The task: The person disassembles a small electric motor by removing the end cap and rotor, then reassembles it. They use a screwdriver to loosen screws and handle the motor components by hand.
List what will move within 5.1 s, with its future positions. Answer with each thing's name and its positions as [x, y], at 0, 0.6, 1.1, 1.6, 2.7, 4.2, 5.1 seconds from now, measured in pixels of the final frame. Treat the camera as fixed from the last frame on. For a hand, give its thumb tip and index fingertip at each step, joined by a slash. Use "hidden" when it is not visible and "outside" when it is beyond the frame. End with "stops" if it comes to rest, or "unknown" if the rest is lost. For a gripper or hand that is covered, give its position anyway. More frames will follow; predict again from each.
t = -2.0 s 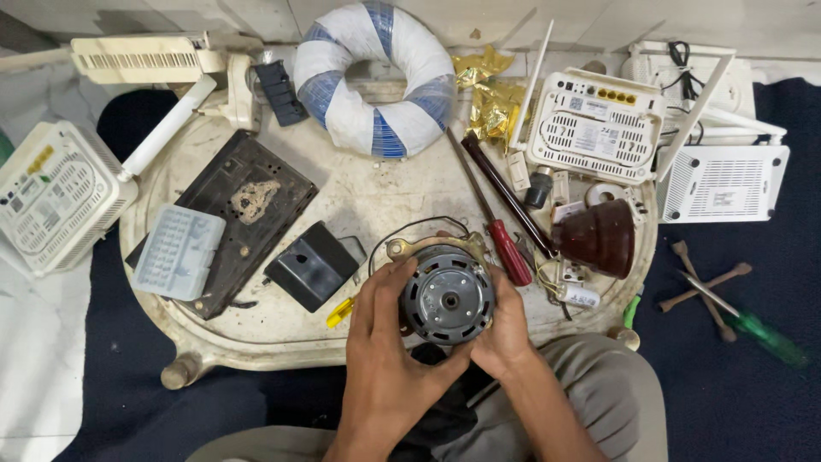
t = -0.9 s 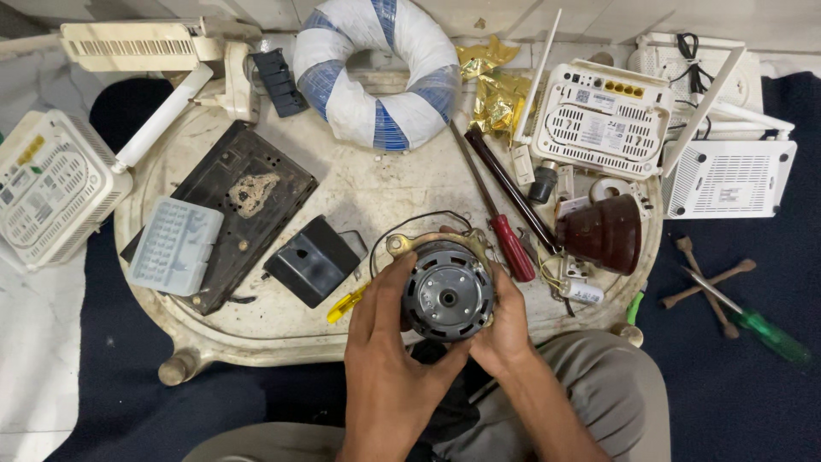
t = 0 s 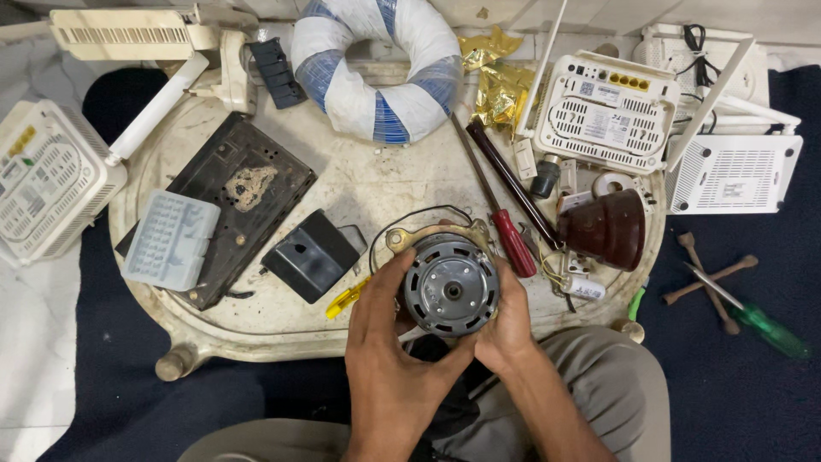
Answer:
round electric motor with brass flange: [449, 282] [450, 275] [451, 272] [465, 267] [476, 260] [506, 247] [475, 255]
left hand: [475, 333]/[407, 251] [460, 333]/[412, 247] [465, 328]/[406, 234] [467, 330]/[425, 231] [475, 321]/[433, 233] [403, 303]/[404, 308] [436, 285]/[436, 264]
right hand: [493, 254]/[449, 248] [497, 246]/[450, 248] [508, 245]/[467, 224] [528, 271]/[503, 218] [525, 258]/[490, 236] [559, 243]/[507, 233] [516, 247]/[488, 232]

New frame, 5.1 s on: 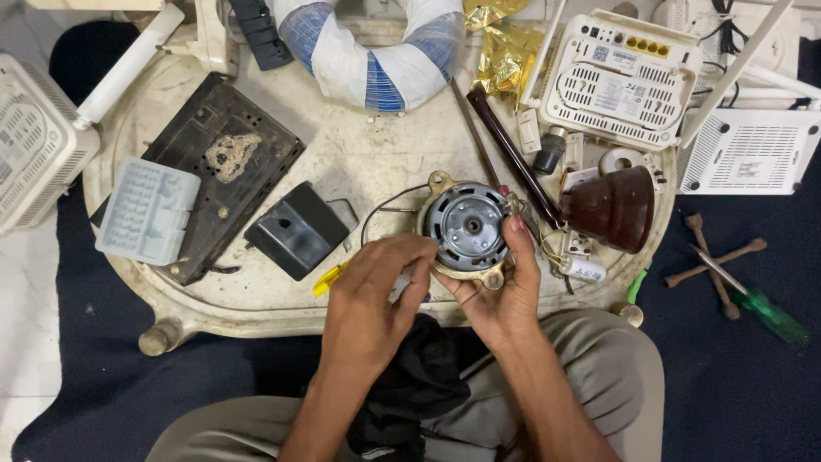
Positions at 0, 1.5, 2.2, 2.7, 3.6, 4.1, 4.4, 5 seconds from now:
left hand: [426, 264]/[426, 242] [436, 263]/[435, 237] [442, 266]/[437, 235] [442, 269]/[447, 244] [431, 257]/[433, 244] [432, 263]/[424, 244] [432, 268]/[438, 234] [438, 268]/[436, 228]

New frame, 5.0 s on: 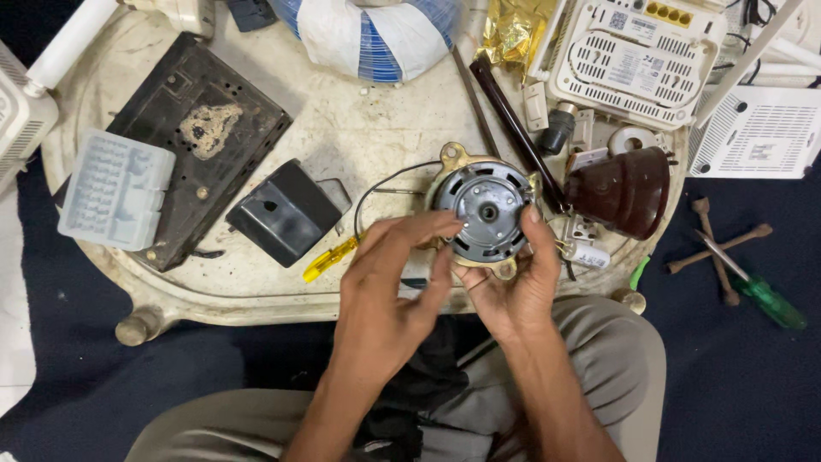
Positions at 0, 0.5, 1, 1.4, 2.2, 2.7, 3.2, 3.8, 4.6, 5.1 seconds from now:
round electric motor with brass flange: [485, 212] [489, 208] [487, 202] [482, 201] [477, 206] [484, 206] [488, 205] [482, 207] [481, 206] [505, 224]
left hand: [446, 256]/[445, 214] [454, 244]/[448, 216] [455, 238]/[453, 211] [452, 240]/[446, 212] [452, 241]/[444, 220] [451, 249]/[451, 220] [468, 262]/[446, 214] [446, 243]/[430, 227] [375, 226]/[369, 210] [375, 249]/[380, 244]
right hand: [534, 211]/[493, 200] [540, 206]/[498, 193] [538, 206]/[495, 193] [533, 207]/[488, 196] [526, 210]/[485, 196] [531, 207]/[487, 192] [535, 205]/[494, 192] [528, 210]/[488, 195] [530, 209]/[487, 185] [562, 226]/[511, 201]

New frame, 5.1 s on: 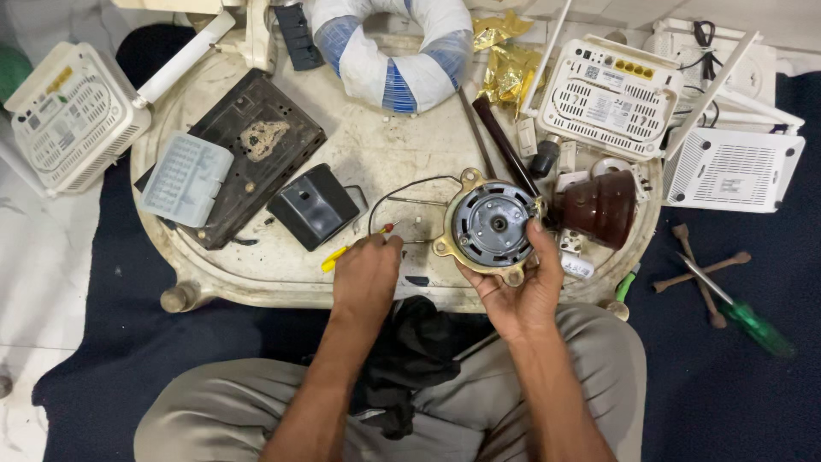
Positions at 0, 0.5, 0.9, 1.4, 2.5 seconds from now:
round electric motor with brass flange: [493, 227] [487, 235] [472, 233] [463, 231] [543, 197]
white cylindrical capacitor: [577, 266] [577, 266] [577, 266] [577, 266] [492, 267]
left hand: [386, 256]/[391, 253] [389, 246]/[391, 232] [394, 267]/[404, 244] [392, 242]/[399, 227] [406, 221]/[407, 214]
right hand: [537, 225]/[499, 212] [534, 230]/[493, 213] [516, 226]/[479, 216] [505, 222]/[467, 216] [602, 189]/[526, 168]

